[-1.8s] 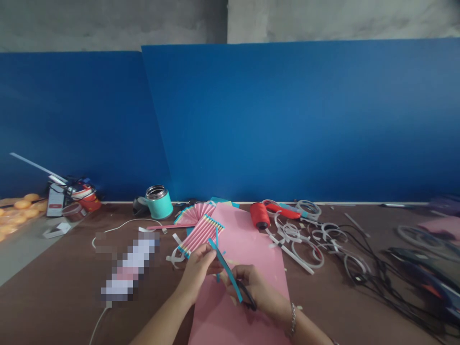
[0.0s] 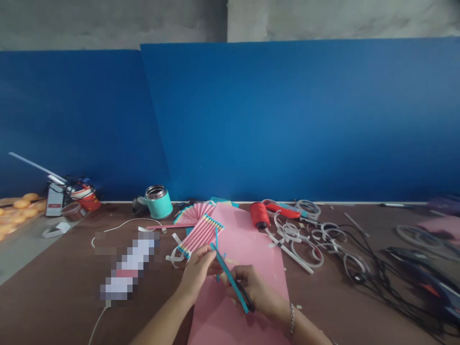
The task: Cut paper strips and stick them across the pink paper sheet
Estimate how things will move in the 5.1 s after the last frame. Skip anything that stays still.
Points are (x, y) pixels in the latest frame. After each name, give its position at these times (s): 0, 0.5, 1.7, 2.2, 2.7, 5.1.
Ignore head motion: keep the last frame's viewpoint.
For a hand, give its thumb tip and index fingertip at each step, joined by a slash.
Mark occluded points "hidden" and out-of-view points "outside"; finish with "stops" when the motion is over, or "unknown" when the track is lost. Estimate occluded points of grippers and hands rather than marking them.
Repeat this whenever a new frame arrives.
black-handled scissors: (241, 289) (240, 290) (253, 253) (253, 256) (252, 255) (232, 280)
long teal paper strip: (231, 277) (232, 283) (215, 267) (209, 300) stops
left hand: (218, 251)/(215, 261) (221, 254)/(217, 262) (208, 247)/(205, 258) (204, 250)/(206, 241) (196, 248)/(197, 249) (226, 258)/(230, 270)
right hand: (223, 291)/(225, 288) (223, 287)/(228, 288) (248, 250)/(243, 246) (244, 254)/(244, 251) (243, 255)/(243, 251) (232, 196)/(235, 194)

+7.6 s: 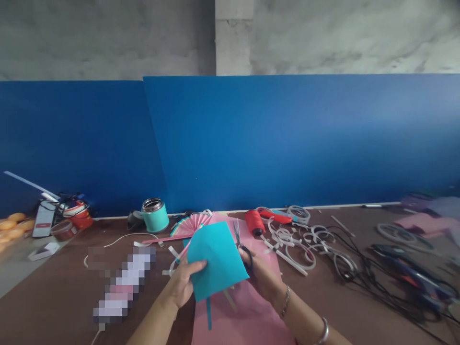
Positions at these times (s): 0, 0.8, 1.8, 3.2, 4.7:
black-handled scissors: (241, 249) (251, 245) (247, 247) (232, 268) (233, 268)
teal paper sheet: (216, 260) (223, 253) (217, 264) (194, 232) (194, 233)
left hand: (207, 260)/(210, 244) (214, 254)/(214, 252) (199, 243)/(213, 250) (189, 240)/(189, 240) (190, 241)/(189, 239)
right hand: (237, 253)/(233, 251) (241, 249)/(248, 247) (240, 256)/(241, 247) (224, 271)/(224, 271) (225, 272)/(225, 274)

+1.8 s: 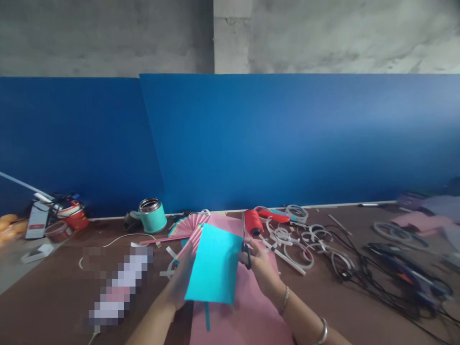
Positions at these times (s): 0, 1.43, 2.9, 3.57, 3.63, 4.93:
black-handled scissors: (246, 247) (231, 269) (232, 269) (231, 268) stops
teal paper sheet: (215, 265) (192, 233) (192, 234) (192, 233) (192, 233) (196, 235)
left hand: (197, 244)/(211, 251) (187, 241)/(187, 241) (188, 242)/(187, 240) (187, 242)/(187, 241) (187, 242)/(187, 241) (194, 243)/(194, 245)
right hand: (238, 256)/(240, 247) (222, 272)/(222, 271) (223, 273)/(224, 275) (224, 274)/(225, 275) (223, 275)/(224, 274) (224, 272)/(226, 271)

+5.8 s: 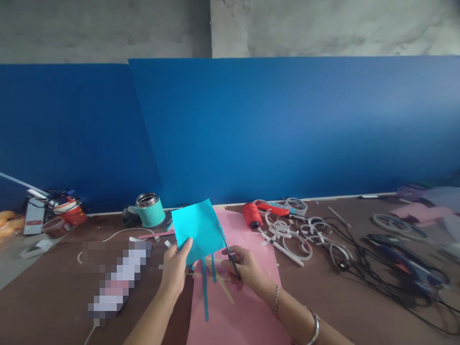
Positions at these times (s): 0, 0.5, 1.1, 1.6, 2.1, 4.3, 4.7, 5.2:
teal paper sheet: (198, 231) (199, 232) (200, 233) (202, 234) (203, 235) (207, 237) stops
right hand: (223, 264)/(222, 256) (220, 267)/(221, 258) (224, 262)/(223, 257) (224, 260)/(224, 261) (223, 259)/(226, 263) (228, 261)/(229, 263) stops

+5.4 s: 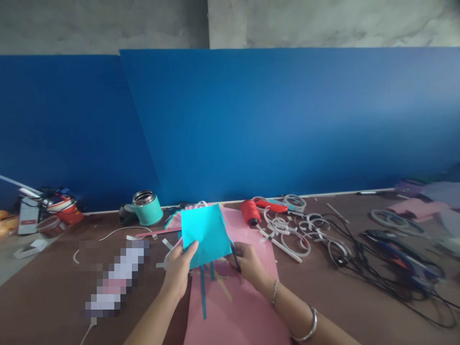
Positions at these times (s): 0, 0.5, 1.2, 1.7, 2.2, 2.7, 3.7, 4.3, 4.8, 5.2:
teal paper sheet: (206, 235) (207, 237) (208, 237) (210, 238) (210, 238) (213, 241) stops
left hand: (199, 241)/(200, 241) (202, 242)/(202, 244) (202, 243)/(204, 244) (202, 244)/(204, 241) (203, 245)/(205, 246) (206, 245)/(206, 250) (207, 246)/(209, 248) stops

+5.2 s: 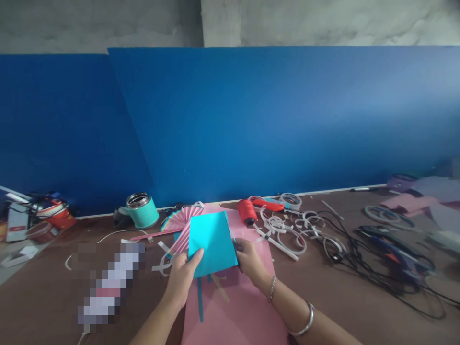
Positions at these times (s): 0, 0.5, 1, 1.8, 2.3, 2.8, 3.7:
black-handled scissors: (235, 247) (236, 247) (235, 246) (230, 241) (226, 253) (242, 228) (224, 216)
teal paper sheet: (212, 243) (213, 245) (213, 245) (171, 225) (169, 224) (199, 224) (219, 209)
left hand: (204, 249)/(207, 248) (205, 249)/(206, 257) (205, 251)/(204, 260) (169, 239)/(167, 239) (168, 237)/(166, 236) (198, 234)/(196, 227) (222, 277)/(226, 263)
right hand: (232, 254)/(229, 254) (231, 252)/(227, 251) (233, 254)/(230, 253) (237, 248)/(233, 242) (229, 261)/(223, 250) (238, 232)/(243, 229) (231, 233)/(231, 232)

